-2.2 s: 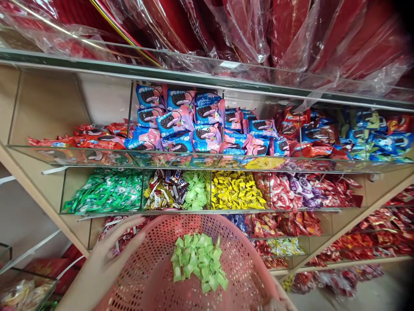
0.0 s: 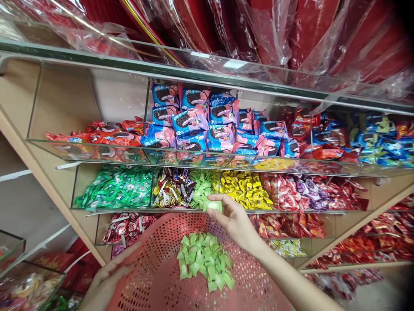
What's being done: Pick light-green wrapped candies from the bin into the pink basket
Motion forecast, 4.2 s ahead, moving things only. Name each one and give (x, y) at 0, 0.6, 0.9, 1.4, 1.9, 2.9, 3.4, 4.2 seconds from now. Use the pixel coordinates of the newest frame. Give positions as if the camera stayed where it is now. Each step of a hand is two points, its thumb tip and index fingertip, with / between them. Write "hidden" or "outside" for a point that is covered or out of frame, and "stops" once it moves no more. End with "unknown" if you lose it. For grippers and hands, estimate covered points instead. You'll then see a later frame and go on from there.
light-green wrapped candy: (214, 206) (216, 212) (213, 211) (212, 219) hidden hidden hidden hidden
left hand: (138, 262)/(141, 241) (140, 265)/(140, 240) (139, 264)/(140, 240) (138, 262)/(139, 241) (140, 261)/(136, 241) (139, 262)/(139, 241) (139, 263)/(137, 241) (139, 265)/(129, 242)
right hand: (209, 210)/(207, 200) (216, 211)/(216, 210) (215, 215)/(212, 199) (211, 222)/(211, 211) (208, 204)/(203, 205) (202, 201)/(200, 195) (206, 204)/(203, 202) (210, 207)/(209, 210)

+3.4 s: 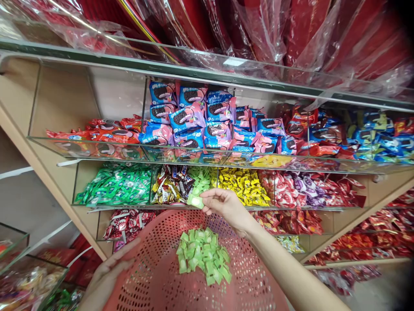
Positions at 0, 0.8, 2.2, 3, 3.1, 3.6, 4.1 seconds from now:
light-green wrapped candy: hidden hidden (202, 189) (204, 194) (205, 194) (215, 230) hidden
right hand: (203, 200)/(200, 198) (208, 203)/(206, 207) (206, 183)/(209, 186) (207, 190)/(209, 190) (207, 190)/(210, 190) (209, 224)/(217, 229) (203, 187)/(194, 185)

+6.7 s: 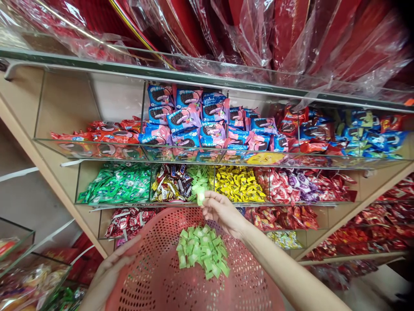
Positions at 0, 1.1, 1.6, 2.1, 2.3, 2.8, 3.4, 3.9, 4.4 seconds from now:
light-green wrapped candy: hidden hidden hidden hidden hidden (195, 190) (203, 204) (208, 215) hidden
right hand: (203, 204)/(202, 198) (214, 222)/(222, 226) (200, 185)/(195, 185) (193, 186)/(194, 180) (193, 186)/(195, 181) (203, 190)/(202, 195) (209, 207)/(212, 209) (214, 216)/(216, 218) (202, 193)/(197, 193)

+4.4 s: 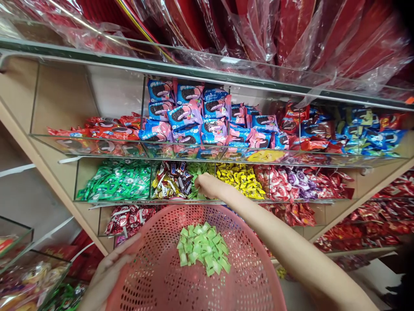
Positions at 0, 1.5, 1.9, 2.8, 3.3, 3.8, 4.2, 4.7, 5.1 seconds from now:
light-green wrapped candy: hidden hidden hidden (199, 194) (202, 201) (204, 196) (211, 202) (207, 207) hidden
right hand: (202, 191)/(197, 191) (200, 180)/(196, 183) (204, 185)/(201, 188) (203, 194)/(205, 197) (210, 199)/(210, 197) (211, 197)/(212, 195) (212, 194)/(210, 194) (205, 198)/(203, 192) (209, 198)/(206, 197)

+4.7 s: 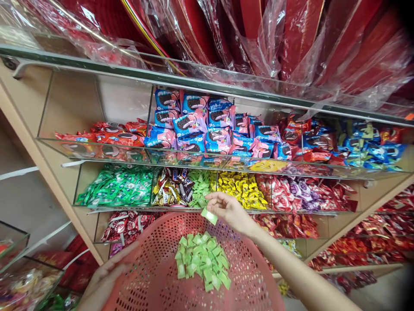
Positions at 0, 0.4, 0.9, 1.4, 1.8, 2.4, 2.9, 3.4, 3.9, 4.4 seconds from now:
left hand: (135, 262)/(140, 241) (135, 260)/(138, 240) (135, 261)/(135, 240) (135, 266)/(129, 241) (135, 262)/(125, 242) (135, 262)/(130, 242) (136, 262)/(130, 243) (137, 262)/(131, 240) (135, 262)/(127, 242) (134, 262)/(126, 242)
right hand: (208, 207)/(206, 200) (211, 206)/(208, 205) (203, 196)/(202, 192) (202, 200)/(198, 195) (203, 199)/(199, 189) (211, 211)/(206, 197) (212, 210)/(208, 203) (213, 211)/(211, 210) (211, 223)/(209, 213) (210, 223)/(208, 210)

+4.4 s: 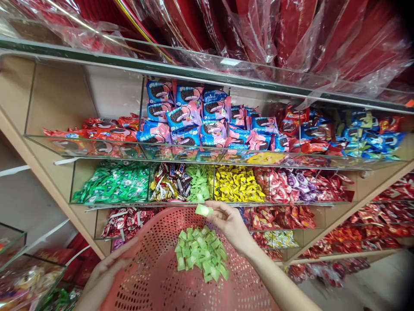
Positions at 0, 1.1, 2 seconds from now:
light-green wrapped candy: (204, 210) (190, 280) (189, 279)
right hand: (207, 217)/(205, 205) (200, 184)/(196, 186) (196, 192)/(191, 190)

